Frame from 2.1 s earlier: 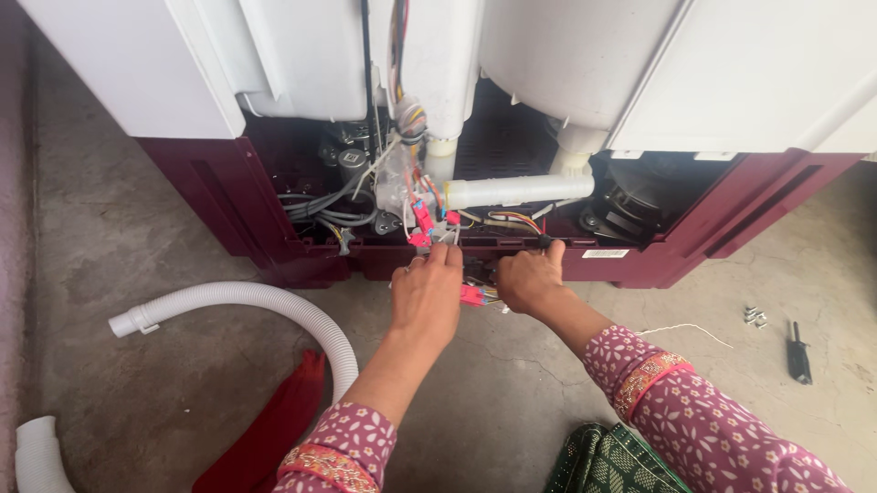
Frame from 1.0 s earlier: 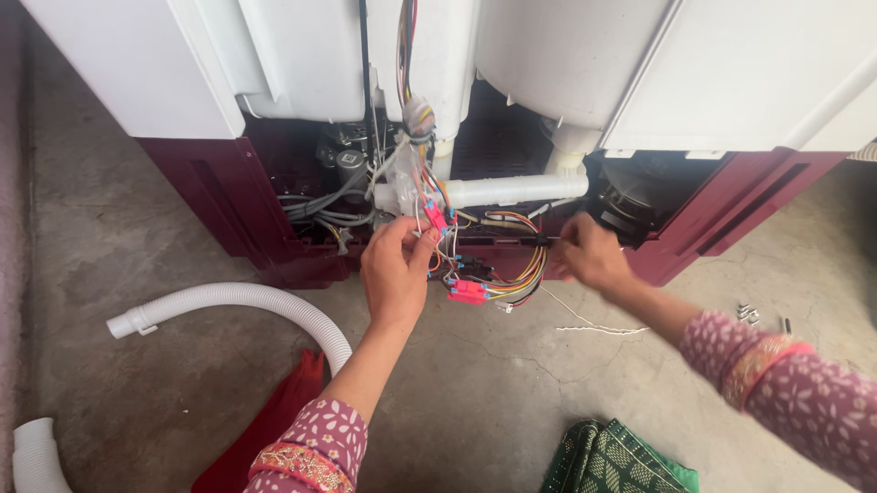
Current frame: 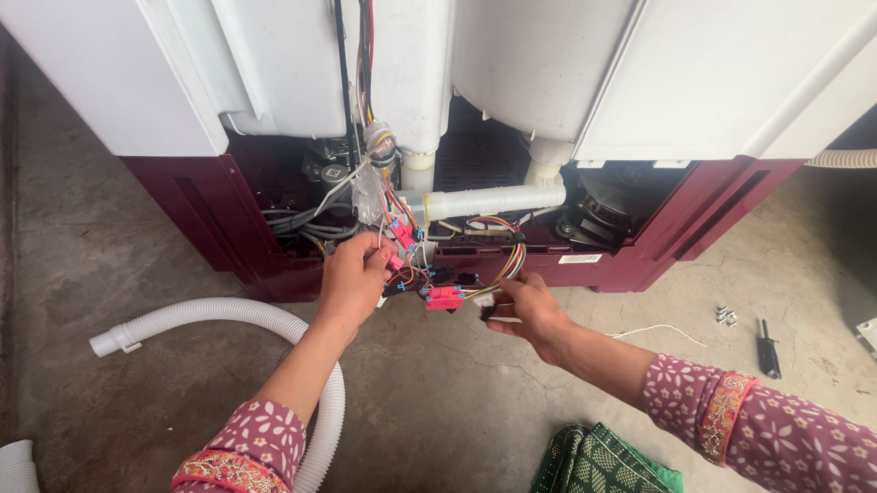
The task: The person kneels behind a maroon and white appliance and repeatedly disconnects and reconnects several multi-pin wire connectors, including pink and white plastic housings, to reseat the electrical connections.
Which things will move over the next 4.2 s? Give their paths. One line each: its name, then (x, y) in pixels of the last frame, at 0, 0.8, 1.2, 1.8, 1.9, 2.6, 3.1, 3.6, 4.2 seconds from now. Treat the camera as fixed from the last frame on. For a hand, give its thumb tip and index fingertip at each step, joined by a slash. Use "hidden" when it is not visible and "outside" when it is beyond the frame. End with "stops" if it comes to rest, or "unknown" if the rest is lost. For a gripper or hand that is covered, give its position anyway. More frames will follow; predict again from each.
multicolored wire harness with pink connectors: (407, 246) (405, 245) (408, 245) (444, 260) (458, 256) (443, 244) (438, 249) (436, 249) (437, 234)
left hand: (388, 250)/(393, 250) (376, 240)/(384, 238) (386, 238)/(392, 238) (436, 261)/(451, 274) (453, 260)/(470, 258) (436, 238)/(445, 248) (428, 239)/(429, 251) (427, 240)/(426, 255) (431, 223)/(432, 243)
right hand: (505, 280)/(502, 282) (459, 240)/(454, 244) (422, 250)/(421, 238) (443, 248)/(437, 244) (454, 260)/(457, 253) (466, 266)/(472, 261) (457, 274)/(472, 267) (458, 278)/(470, 269) (457, 259)/(450, 249)

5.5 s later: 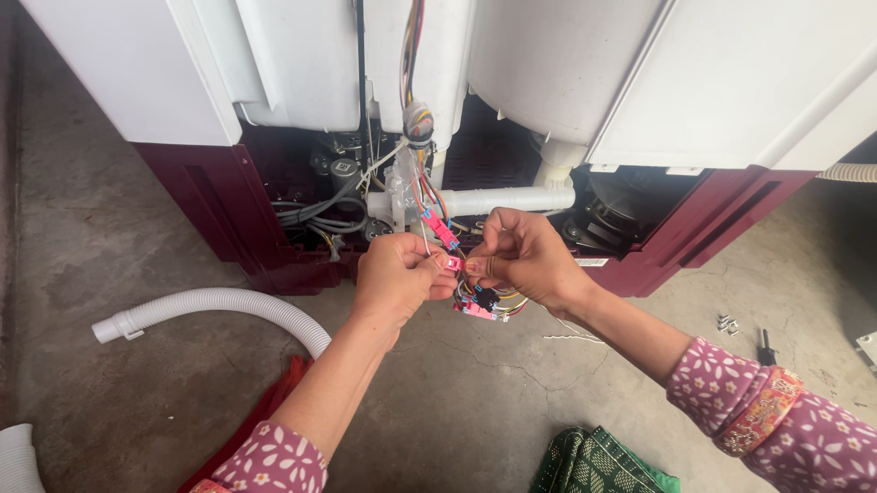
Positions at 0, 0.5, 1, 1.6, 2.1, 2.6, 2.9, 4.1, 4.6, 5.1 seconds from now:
multicolored wire harness with pink connectors: (449, 249) (424, 229) (429, 238) (436, 243) (432, 234) (429, 235) (433, 233) (436, 241) (438, 246) (428, 243)
left hand: (443, 255)/(448, 256) (420, 229)/(428, 236) (417, 255)/(415, 241) (384, 297)/(385, 263) (396, 296)/(387, 255) (397, 299)/(394, 267) (401, 290)/(409, 273) (425, 226)/(418, 209) (435, 226)/(430, 209) (434, 259)/(402, 257)
right hand: (474, 266)/(491, 251) (447, 237)/(452, 234) (467, 226)/(467, 220) (477, 259)/(476, 254) (452, 277)/(458, 267) (460, 285)/(449, 259) (469, 278)/(438, 250) (470, 270)/(474, 264) (486, 282)/(474, 249) (506, 267)/(501, 251)

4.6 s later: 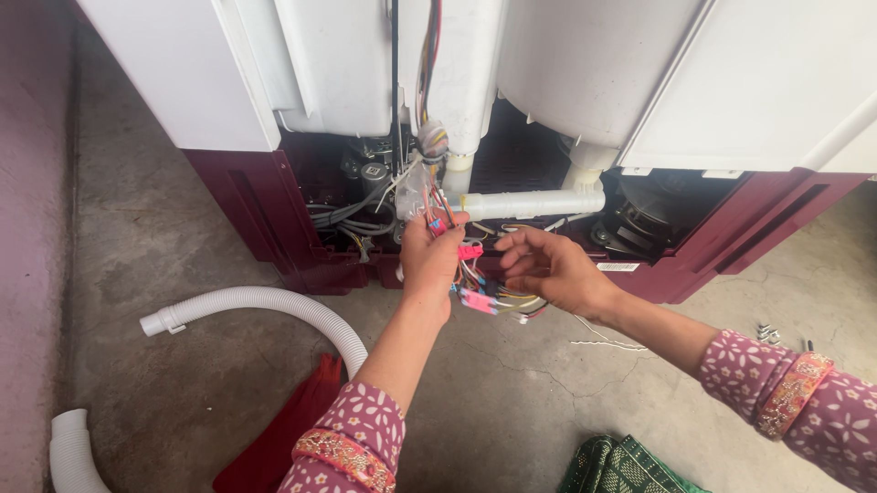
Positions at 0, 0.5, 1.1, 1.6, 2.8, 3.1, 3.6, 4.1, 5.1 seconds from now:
multicolored wire harness with pink connectors: (463, 249) (453, 247) (455, 184) (500, 222) (482, 223) (481, 181) (497, 208) (490, 238) (466, 250)
white plastic connector socket: hidden hidden (408, 220) (427, 250) (412, 199) (424, 225) (444, 267) (443, 248) (460, 223)
left hand: (460, 229)/(455, 213) (459, 262)/(427, 260) (478, 215)/(462, 199) (477, 259)/(467, 250) (450, 233)/(421, 185) (461, 218)/(452, 206) (449, 277)/(444, 248) (448, 256)/(441, 231) (438, 242)/(414, 210)
right hand: (511, 285)/(499, 253) (531, 270)/(526, 254) (475, 228)/(474, 233) (487, 260)/(517, 240) (472, 267)/(480, 251) (479, 226)/(484, 212) (505, 247)/(515, 239) (518, 253)/(495, 228) (471, 211)/(463, 193)

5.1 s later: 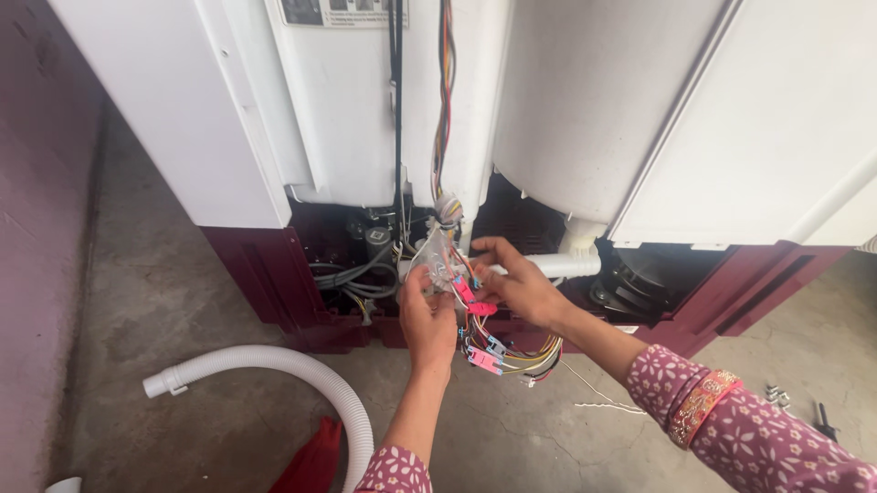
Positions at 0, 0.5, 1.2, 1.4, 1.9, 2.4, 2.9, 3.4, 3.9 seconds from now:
multicolored wire harness with pink connectors: (476, 304) (478, 310) (435, 177) (421, 199) (473, 313) (492, 309) (477, 285) (475, 294) (497, 284)
white plastic connector plug: hidden hidden hidden hidden hidden hidden hidden (467, 232) (485, 229)
white plastic connector socket: (470, 277) (477, 265) (482, 256) (483, 253) (487, 246) (485, 239) (496, 218) (493, 235) (510, 229)
left hand: (448, 295)/(425, 264) (464, 288)/(452, 268) (494, 245)/(494, 234) (481, 246)/(481, 231) (465, 232)/(467, 228) (464, 239)/(456, 219) (463, 221)/(467, 209) (453, 239)/(466, 213) (477, 243)/(493, 217)
right hand: (480, 267)/(473, 248) (473, 278)/(465, 269) (494, 202)/(500, 190) (490, 208)/(500, 196) (469, 258)/(480, 241) (473, 256)/(480, 259) (480, 227)/(505, 216) (486, 249)/(500, 222) (514, 245)/(513, 218)

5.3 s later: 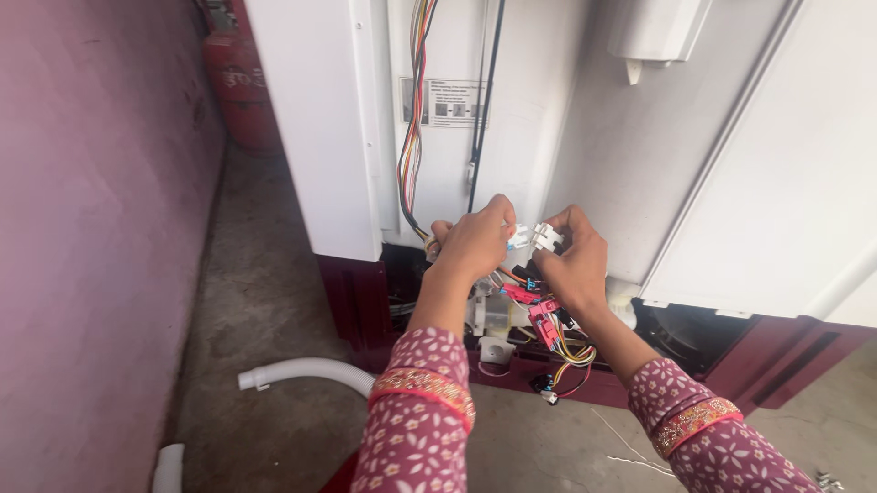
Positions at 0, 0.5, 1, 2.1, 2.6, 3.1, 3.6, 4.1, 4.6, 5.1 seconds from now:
multicolored wire harness with pink connectors: (529, 300) (534, 294) (544, 281) (556, 285) (560, 282) (567, 281) (565, 279) (564, 283) (559, 286) (549, 292)
white plastic connector plug: (518, 237) (523, 222) (532, 214) (548, 227) (556, 228) (563, 225) (557, 218) (556, 226) (552, 232) (537, 238)
white plastic connector socket: (547, 238) (554, 236) (562, 221) (570, 228) (575, 228) (584, 226) (582, 221) (579, 227) (573, 230) (558, 237)
left hand: (509, 232)/(508, 231) (525, 233)/(520, 204) (533, 223)/(530, 203) (542, 235)/(551, 214) (541, 237)/(555, 223) (554, 231)/(553, 225) (549, 229)/(557, 207) (546, 232)/(556, 223) (542, 240)/(546, 231) (535, 250)/(527, 242)
right hand: (542, 250)/(553, 235) (555, 246)/(556, 228) (565, 235)/(561, 213) (576, 241)/(564, 218) (580, 237)/(567, 216) (590, 232)/(577, 214) (592, 230)/(581, 211) (588, 234)/(572, 215) (577, 238)/(565, 221) (566, 248)/(553, 227)

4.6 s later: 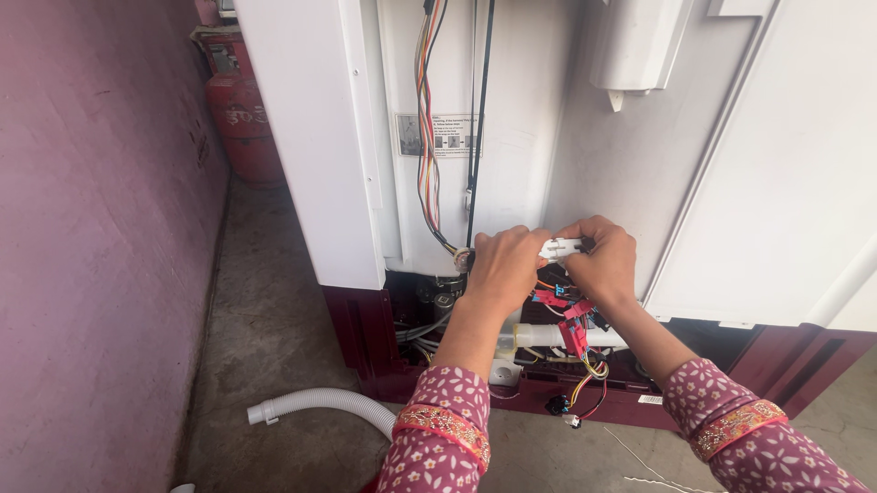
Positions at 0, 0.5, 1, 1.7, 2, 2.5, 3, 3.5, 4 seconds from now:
multicolored wire harness with pink connectors: (559, 301) (550, 308) (550, 310) (549, 302) (549, 308) (581, 302) (610, 305) (598, 312) (591, 308)
white plastic connector plug: (550, 249) (536, 256) (536, 255) (537, 237) (538, 244) (576, 242) (602, 244) (588, 252) (583, 247)
white plastic connector socket: (570, 246) (556, 254) (557, 254) (560, 240) (562, 248) (600, 250) (624, 249) (614, 256) (607, 250)
left hand: (540, 257)/(544, 249) (534, 268)/(526, 260) (535, 267)/(528, 261) (532, 247)/(533, 233) (535, 250)/(536, 233) (568, 252)/(568, 244) (597, 253)/(597, 244) (587, 261)/(591, 246) (581, 257)/(585, 240)
right hand: (575, 255)/(562, 238) (565, 265)/(551, 244) (556, 263)/(551, 248) (552, 258)/(555, 232) (566, 263)/(556, 239) (602, 269)/(597, 241) (626, 266)/(616, 238) (617, 270)/(607, 243) (608, 266)/(601, 240)

